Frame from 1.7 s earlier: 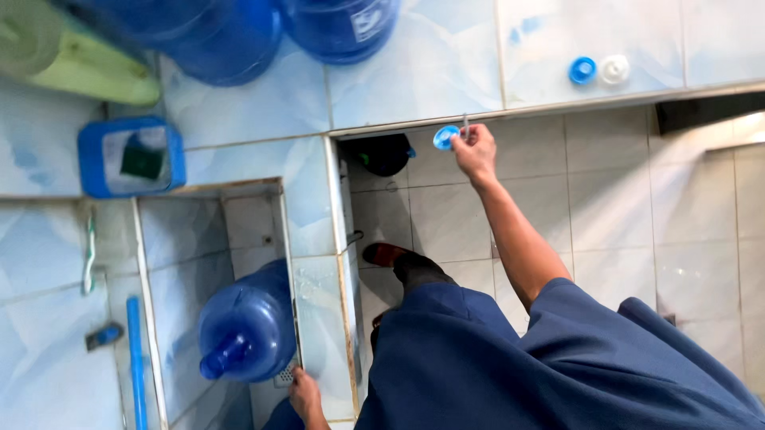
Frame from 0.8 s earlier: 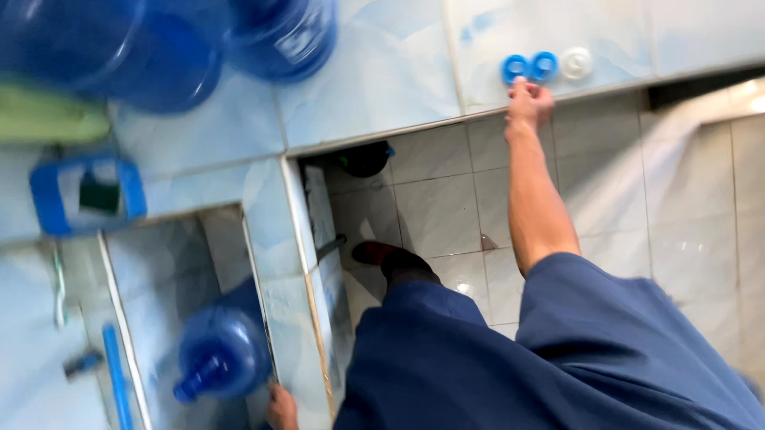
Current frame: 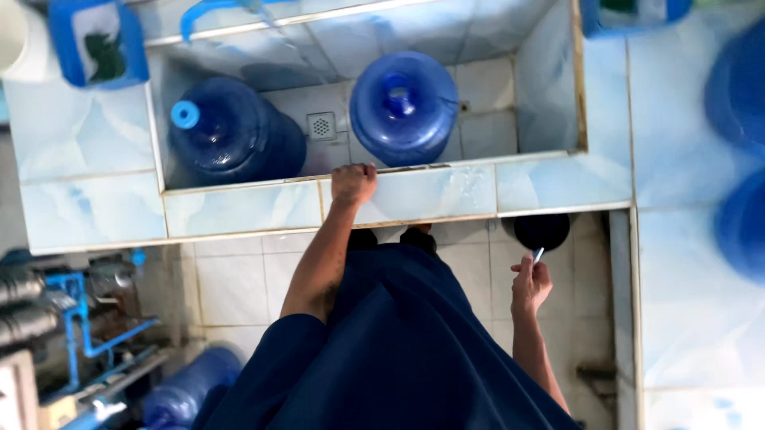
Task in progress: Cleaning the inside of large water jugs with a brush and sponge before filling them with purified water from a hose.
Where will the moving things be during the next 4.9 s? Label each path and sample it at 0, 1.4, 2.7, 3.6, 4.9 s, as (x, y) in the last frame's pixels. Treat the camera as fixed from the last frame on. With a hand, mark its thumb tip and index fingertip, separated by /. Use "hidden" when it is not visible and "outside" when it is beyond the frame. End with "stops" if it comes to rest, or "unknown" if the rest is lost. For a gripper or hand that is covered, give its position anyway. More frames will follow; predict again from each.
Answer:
blue bottle cap: (184, 115) (212, 106) (202, 107) (293, 38) (300, 35)
left hand: (373, 166)/(365, 177) (181, 83)/(204, 95) (174, 87)/(193, 99) (295, 43)/(294, 16) (295, 45)/(302, 21)
right hand: (528, 258)/(521, 266) (205, 110)/(225, 116) (206, 113)/(222, 113) (287, 18)/(301, 28) (281, 44)/(286, 23)

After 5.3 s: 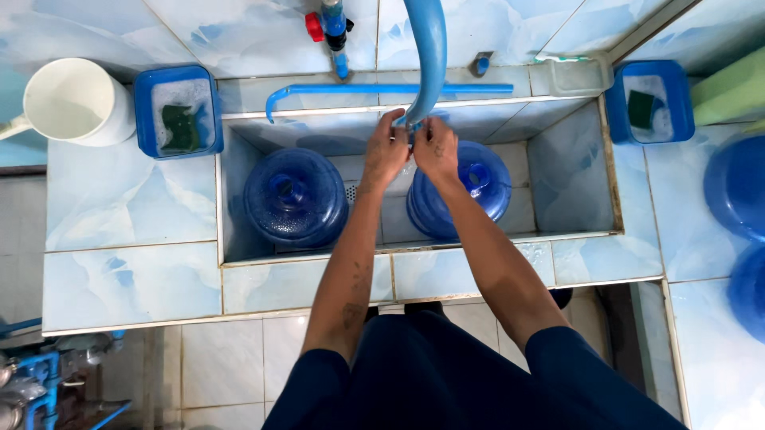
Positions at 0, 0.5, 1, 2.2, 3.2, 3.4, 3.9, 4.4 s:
blue bottle cap: (410, 129) (413, 134) (418, 127) hidden (721, 427) outside stops
small metal tool: hidden hidden hidden (438, 185) outside outside outside hidden
left hand: (400, 131)/(407, 112) (400, 124)/(405, 113) (407, 117)/(411, 109) (393, 230)/(386, 229) unknown
right hand: (425, 129)/(423, 141) (413, 131)/(415, 134) (421, 130)/(416, 129) (441, 197)/(452, 172) (723, 429)/outside outside outside outside

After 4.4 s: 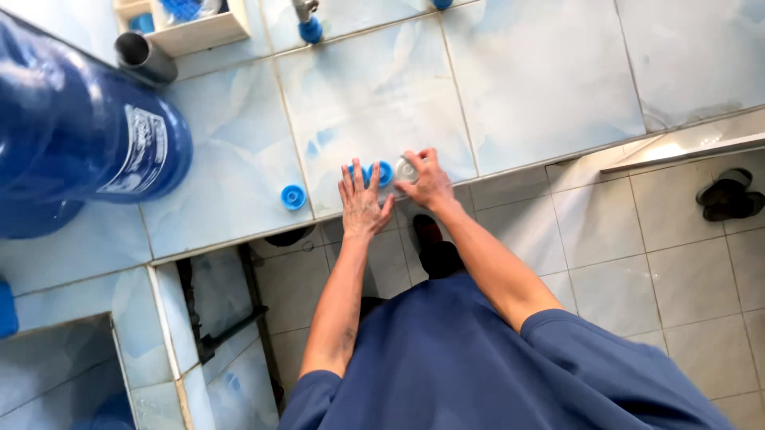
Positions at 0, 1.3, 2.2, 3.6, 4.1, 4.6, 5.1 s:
blue bottle cap: (357, 176) (445, 155) (434, 168) hidden hidden hidden hidden
blue bottle cap: (381, 173) (467, 149) (467, 149) hidden hidden hidden hidden
white bottle cap: (406, 170) (496, 140) (473, 164) hidden hidden hidden hidden
small metal tool: hidden (505, 144) (347, 259) (174, 389) stops
left hand: (392, 198)/(377, 164) (468, 191)/(455, 149) (347, 404)/(357, 404) outside unknown
right hand: (399, 182)/(407, 153) (483, 163)/(500, 133) (343, 271)/(347, 260) outside outside outside outside

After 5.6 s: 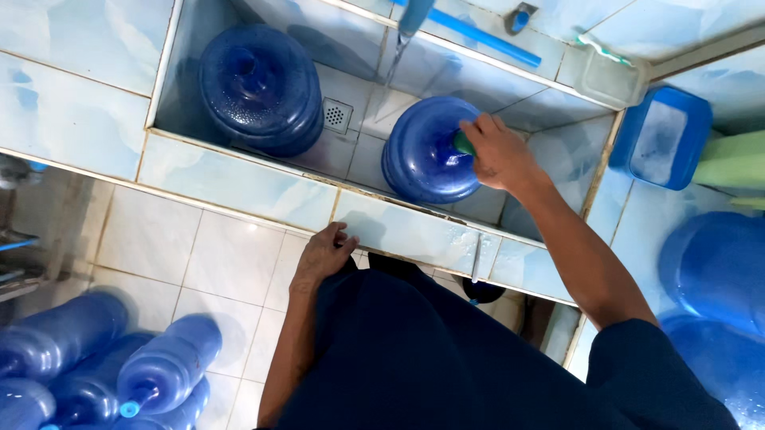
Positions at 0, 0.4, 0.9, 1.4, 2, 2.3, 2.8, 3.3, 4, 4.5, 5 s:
yellow and green sponge: (464, 141) (461, 144) (461, 148) (461, 148) (461, 148) (461, 148) (461, 148) hidden hidden (464, 112) (454, 111)
hooked blue pipe: (448, 21) (448, 21) (448, 21) (409, 17) (519, 207) (485, 259) (470, 299) (508, 383) (417, 341) (397, 329) (394, 329)
large blue water jug: (433, 150) (433, 150) (433, 150) (433, 150) (433, 150) (433, 150) (443, 152) (444, 163) (457, 167) (453, 167) (448, 169)
left hand: (356, 239)/(344, 228) (350, 210)/(342, 196) (321, 173)/(317, 157) (293, 44)/(302, 45) outside (390, 103)/(406, 133) (459, 134)/(476, 149) (476, 206)/(483, 222) (455, 295)/(447, 292) (433, 298)/(426, 289) (428, 298)/(420, 289)
right hand: (478, 160)/(466, 133) (458, 146)/(455, 137) (457, 59)/(460, 53) (439, 48)/(447, 40) (492, 273)/(503, 274) (473, 312)/(486, 305) (463, 352)/(480, 341) outside/(528, 413) (409, 351)/(408, 350) (391, 353)/(392, 334) (390, 340)/(394, 323)

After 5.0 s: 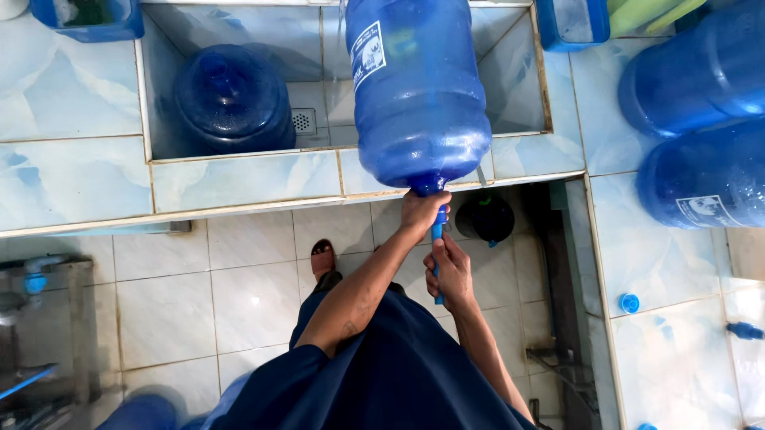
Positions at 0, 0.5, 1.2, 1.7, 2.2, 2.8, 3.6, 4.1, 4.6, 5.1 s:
yellow and green sponge: (402, 42) (427, 36) (420, 45) (398, 52) (399, 50) (413, 49) (375, 48) (382, 30) (369, 23) (432, 35)
hooked blue pipe: (436, 232) (431, 234) (428, 242) (437, 256) (437, 254) (426, 246) (434, 256) (429, 250) (435, 246) (430, 241)
left hand: (452, 197)/(442, 198) (453, 204)/(443, 207) (452, 211)/(441, 213) (453, 212)/(444, 213) (451, 213)/(440, 213) (448, 219)/(438, 220) (452, 222)/(449, 216) (450, 219)/(444, 222) (453, 215)/(448, 219) (452, 209)/(444, 215)
right hand: (437, 238)/(434, 231) (435, 240)/(434, 229) (431, 246)/(432, 235) (444, 270)/(442, 255) (441, 267)/(439, 252) (428, 251)/(424, 242) (436, 255)/(431, 246) (430, 256)/(425, 250) (437, 251)/(431, 247) (430, 246)/(428, 239)

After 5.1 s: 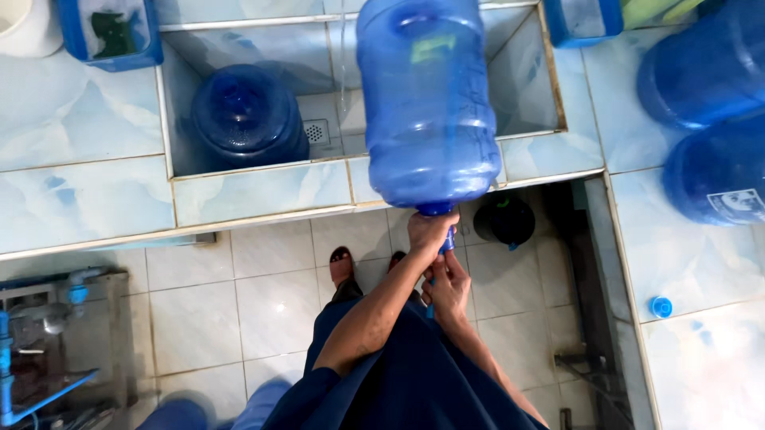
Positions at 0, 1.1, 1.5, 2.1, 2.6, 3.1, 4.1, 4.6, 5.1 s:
yellow and green sponge: (433, 48) (393, 60) (397, 49) (402, 16) (428, 14) (415, 77) (358, 45) (415, 21) (453, 21)
large blue water jug: (427, 99) (414, 106) (412, 104) (422, 97) (420, 102) (425, 104) (414, 104) (416, 103) (430, 103)
right hand: (438, 256)/(437, 249) (434, 262)/(429, 253) (437, 266)/(435, 251) (436, 260)/(435, 249) (438, 257)/(430, 253) (450, 284)/(455, 260) (434, 284)/(435, 264) (437, 284)/(434, 269) (437, 280)/(435, 276)

